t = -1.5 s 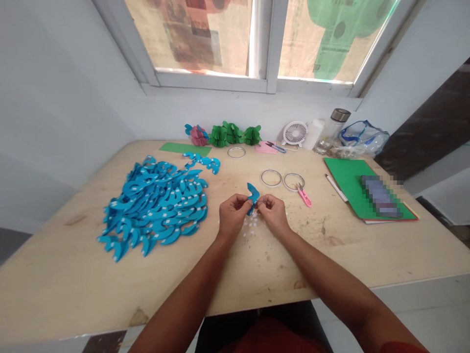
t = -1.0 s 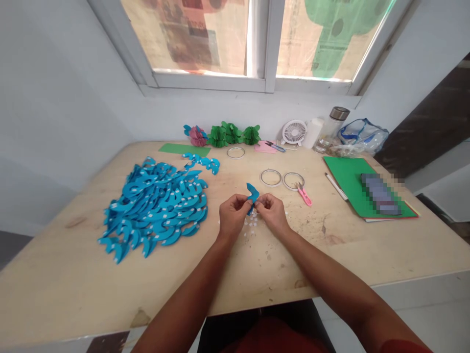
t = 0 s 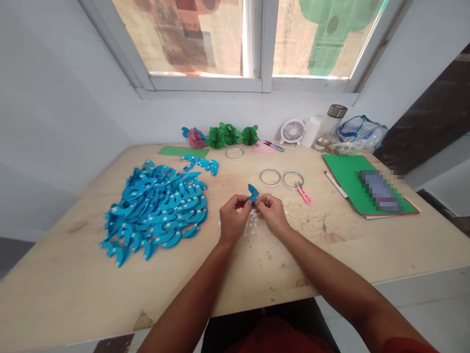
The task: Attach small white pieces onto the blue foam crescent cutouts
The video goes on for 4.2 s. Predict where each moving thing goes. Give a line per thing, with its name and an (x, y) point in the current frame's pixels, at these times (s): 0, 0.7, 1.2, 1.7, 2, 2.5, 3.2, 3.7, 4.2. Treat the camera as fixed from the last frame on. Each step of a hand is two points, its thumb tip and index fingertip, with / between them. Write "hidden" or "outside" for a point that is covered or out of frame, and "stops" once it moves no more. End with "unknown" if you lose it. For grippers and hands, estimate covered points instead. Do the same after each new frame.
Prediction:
blue double-crescent cutout: (253, 195) (255, 196) (259, 198) (247, 196) (243, 194) (242, 192) (243, 193) (253, 188) (245, 185)
left hand: (252, 202)/(251, 203) (252, 203)/(253, 203) (254, 205)/(255, 204) (246, 198)/(244, 199) (243, 198)/(240, 197) (241, 196)/(239, 196) (242, 195)/(241, 196) (250, 200)/(252, 203) (246, 199)/(247, 201)

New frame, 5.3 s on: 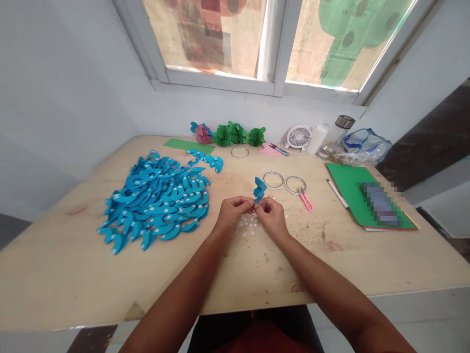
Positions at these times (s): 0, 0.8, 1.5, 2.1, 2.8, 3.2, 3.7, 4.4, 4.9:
blue double-crescent cutout: (259, 190) (259, 191) (262, 194) (263, 195) (260, 192) (262, 192) (260, 191) (245, 185) (244, 184)
left hand: (257, 204)/(256, 203) (256, 203)/(256, 203) (257, 204)/(257, 205) (258, 205)/(258, 205) (257, 205)/(257, 204) (257, 205)/(257, 204) (257, 205)/(257, 204) (245, 196)/(246, 199) (244, 196)/(244, 198)

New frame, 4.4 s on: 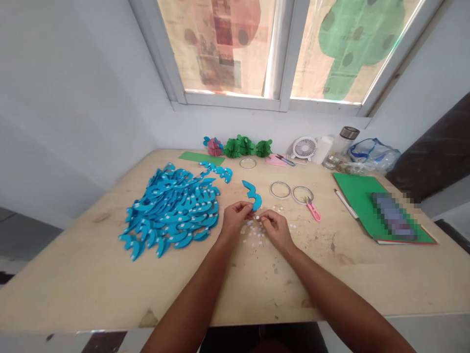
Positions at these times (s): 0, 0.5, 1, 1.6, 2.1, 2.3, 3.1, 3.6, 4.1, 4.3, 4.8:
blue double-crescent cutout: (253, 195) (252, 194) (260, 199) (264, 198) (265, 197) (266, 197) (267, 197) (271, 195) (268, 198) stops
left hand: (254, 205)/(254, 208) (252, 205)/(253, 207) (259, 210)/(258, 214) (259, 209)/(264, 206) (266, 217)/(266, 207) (266, 217)/(267, 207) (266, 218)/(268, 204) (239, 206)/(241, 203) (206, 212)/(205, 210) (206, 213)/(205, 209) (200, 207)/(202, 203)
right hand: (263, 220)/(259, 223) (260, 221)/(261, 222) (269, 208)/(266, 217) (270, 209)/(271, 214) (271, 208)/(273, 214) (270, 208)/(272, 213) (270, 208)/(270, 208) (273, 208)/(274, 208) (270, 212)/(270, 213) stops

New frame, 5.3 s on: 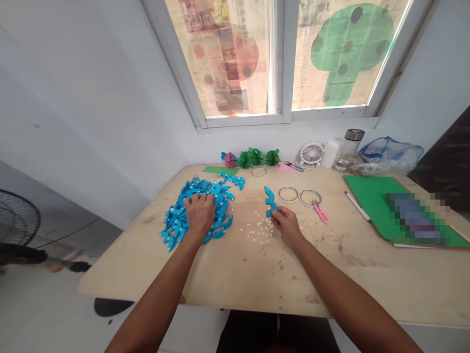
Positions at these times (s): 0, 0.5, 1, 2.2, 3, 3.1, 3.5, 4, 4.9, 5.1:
blue double-crescent cutout with white dots: hidden hidden (211, 192) (258, 202) (267, 207) (266, 207) (253, 203) (264, 204) stops
left hand: (213, 206)/(215, 204) (212, 202)/(216, 198) (209, 200)/(210, 196) (260, 217)/(257, 212) (260, 211)/(259, 211) (262, 209)/(262, 211) (249, 205)/(249, 207) (259, 203)/(259, 206) stops

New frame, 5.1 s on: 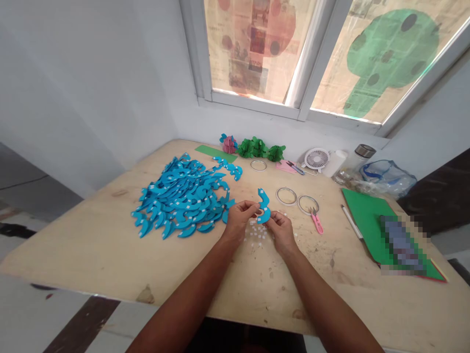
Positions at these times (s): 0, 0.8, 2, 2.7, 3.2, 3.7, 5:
right hand: (264, 218)/(263, 220) (264, 218)/(264, 222) (263, 220)/(262, 223) (264, 219)/(262, 220) (263, 219)/(262, 220) (264, 219)/(263, 220) (276, 210)/(270, 217)

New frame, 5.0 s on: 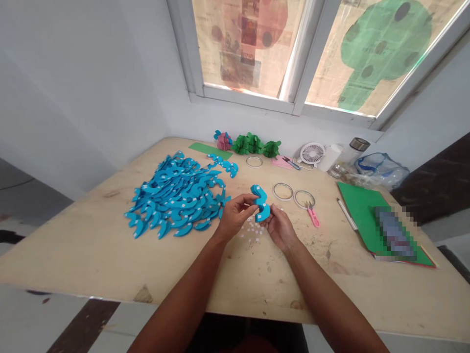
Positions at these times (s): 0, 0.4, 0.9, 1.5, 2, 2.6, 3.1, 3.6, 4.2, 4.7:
blue double-crescent cutout: (260, 201) (264, 206) (265, 209) (265, 210) (265, 210) (266, 211) (264, 210) (265, 211) stops
blue double-crescent cutout with white dots: (261, 204) (265, 208) (265, 211) (265, 213) (266, 214) (266, 214) (264, 212) (266, 213) stops
left hand: (259, 207)/(259, 200) (262, 213)/(264, 206) (263, 214)/(264, 208) (264, 217)/(265, 211) (265, 216)/(265, 211) (265, 218)/(266, 210) (264, 215)/(264, 208) (265, 217)/(265, 210) (265, 218)/(266, 212) (266, 220)/(266, 214)

